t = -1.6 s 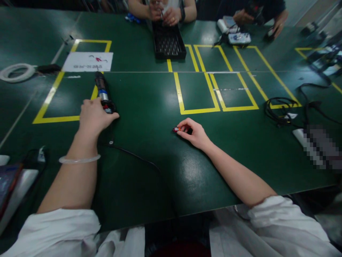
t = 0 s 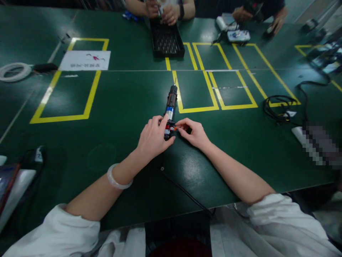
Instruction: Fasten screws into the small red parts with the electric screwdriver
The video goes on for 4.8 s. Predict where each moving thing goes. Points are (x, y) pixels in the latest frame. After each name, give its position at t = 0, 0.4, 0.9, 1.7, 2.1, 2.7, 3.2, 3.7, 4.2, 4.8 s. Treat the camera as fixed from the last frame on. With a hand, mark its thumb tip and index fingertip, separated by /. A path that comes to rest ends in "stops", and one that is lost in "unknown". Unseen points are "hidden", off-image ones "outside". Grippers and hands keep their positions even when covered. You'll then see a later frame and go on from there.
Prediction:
black and blue electric screwdriver: (170, 111) (169, 112) (158, 104) (86, 92) stops
small red part with orange wires: (174, 128) (171, 129) (155, 122) (89, 108) (94, 108) (134, 120) (173, 133) stops
left hand: (172, 136)/(167, 115) (171, 131)/(166, 114) (158, 124)/(154, 107) (100, 103)/(84, 97) (102, 109)/(88, 104) unknown
right hand: (179, 130)/(176, 127) (180, 132)/(176, 128) (180, 129)/(177, 127) (181, 129)/(177, 129) (180, 129)/(176, 131) (179, 131)/(175, 131) (175, 135)/(174, 132) stops

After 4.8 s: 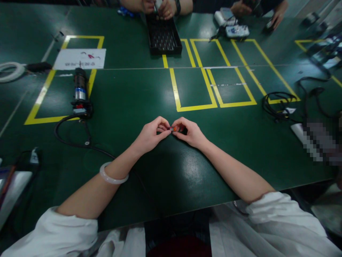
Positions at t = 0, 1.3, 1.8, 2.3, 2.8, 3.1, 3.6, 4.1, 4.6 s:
black and blue electric screwdriver: (81, 91) (81, 91) (100, 94) (119, 97) (139, 100) (162, 110) (165, 112) (164, 111) (155, 106)
small red part with orange wires: (172, 129) (172, 128) (172, 128) (172, 129) (172, 128) (173, 128) (171, 130) (169, 130) (157, 123)
left hand: (173, 132)/(169, 129) (115, 106)/(105, 94) unknown

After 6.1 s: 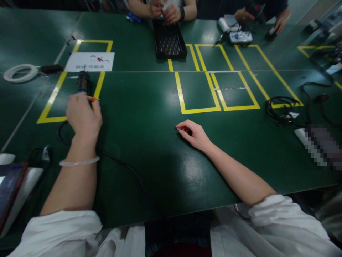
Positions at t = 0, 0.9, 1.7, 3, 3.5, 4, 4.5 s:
small red part with orange wires: (93, 100) (176, 134) (177, 132) stops
left hand: (102, 104)/(98, 101) (175, 130)/(178, 125) (178, 137)/(175, 132) (177, 134)/(173, 130) stops

